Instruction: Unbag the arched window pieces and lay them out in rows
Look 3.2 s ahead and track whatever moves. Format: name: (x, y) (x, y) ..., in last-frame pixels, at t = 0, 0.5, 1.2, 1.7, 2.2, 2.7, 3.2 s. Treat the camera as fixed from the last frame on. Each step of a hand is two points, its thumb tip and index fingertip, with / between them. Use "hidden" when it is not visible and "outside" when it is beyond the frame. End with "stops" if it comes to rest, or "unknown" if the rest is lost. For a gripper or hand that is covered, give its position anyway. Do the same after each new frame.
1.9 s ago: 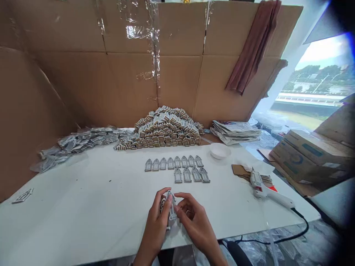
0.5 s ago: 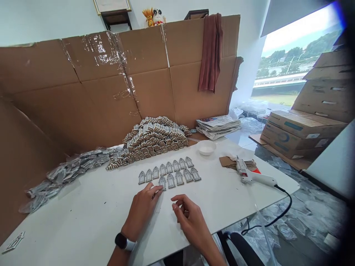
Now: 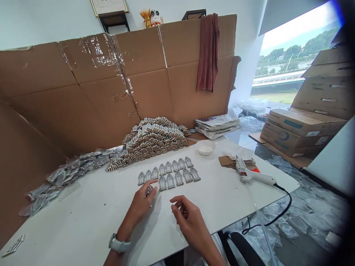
gray arched window piece: (149, 191) (148, 190) (154, 186) stops
left hand: (157, 187)/(158, 181) (148, 192)/(150, 186) (153, 192)/(155, 184) (157, 191)/(158, 183) (156, 190)/(157, 182) (150, 188)/(151, 181) (151, 187)/(150, 179)

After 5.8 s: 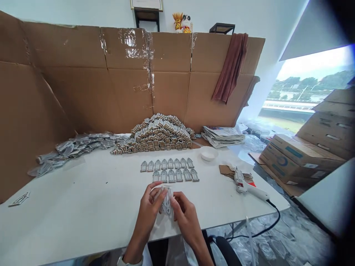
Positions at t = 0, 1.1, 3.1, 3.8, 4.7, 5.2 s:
gray arched window piece: hidden hidden (165, 210) (168, 196) (146, 180) (149, 177)
gray arched window piece: hidden hidden (162, 213) (149, 216) hidden hidden
small clear plastic bag: (165, 200) (157, 205) hidden hidden hidden hidden
left hand: (165, 189)/(161, 183) (153, 193)/(159, 191) (162, 198)/(160, 193) (161, 205)/(160, 193) (143, 183)/(144, 186) (145, 177)/(145, 178)
right hand: (173, 197)/(169, 199) (159, 192)/(160, 197) unknown

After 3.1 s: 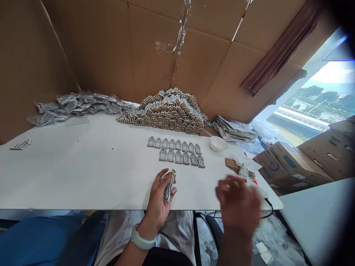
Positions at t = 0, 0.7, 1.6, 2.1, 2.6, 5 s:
gray arched window piece: (170, 185) (176, 175) (152, 154) stops
gray arched window piece: (167, 188) (155, 187) hidden hidden (135, 159) (146, 153)
left hand: (172, 175)/(168, 170) (171, 182)/(171, 170) (151, 157)/(150, 159) (153, 151)/(152, 152) (143, 151)/(145, 148) (86, 108)/(84, 107)

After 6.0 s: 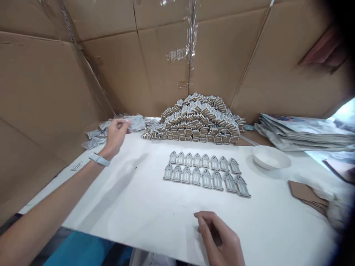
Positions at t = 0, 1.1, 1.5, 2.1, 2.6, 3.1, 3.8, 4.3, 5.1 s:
gray arched window piece: hidden hidden hidden hidden (202, 214) (217, 220) (252, 219) (250, 212) (251, 220)
gray arched window piece: hidden hidden hidden hidden (189, 209) (189, 211) (193, 216) (192, 216) (196, 220)
small clear plastic bag: (133, 123) (203, 219) (196, 216) hidden hidden hidden hidden hidden hidden
left hand: (130, 122)/(127, 123) (213, 221)/(203, 199) (191, 201)/(199, 199) unknown
right hand: (199, 220)/(196, 224) (217, 212)/(211, 217) (201, 204)/(201, 213) unknown

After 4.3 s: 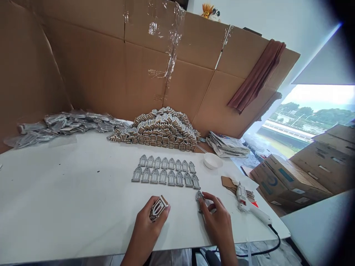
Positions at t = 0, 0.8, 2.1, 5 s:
gray arched window piece: (159, 208) (162, 211) (189, 200) hidden
left hand: (170, 205)/(166, 212) (174, 209)/(170, 212) (173, 212)/(169, 201) (36, 136)/(38, 140)
right hand: (202, 199)/(202, 196) (201, 206)/(200, 200) (196, 214)/(190, 205) unknown

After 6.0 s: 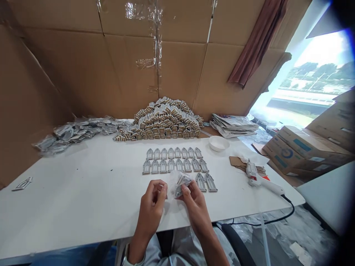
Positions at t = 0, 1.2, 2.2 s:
left hand: (166, 188)/(166, 190) (162, 190)/(168, 198) (168, 190)/(168, 189)
right hand: (183, 184)/(179, 180) (180, 188)/(178, 186) (179, 192)/(184, 190)

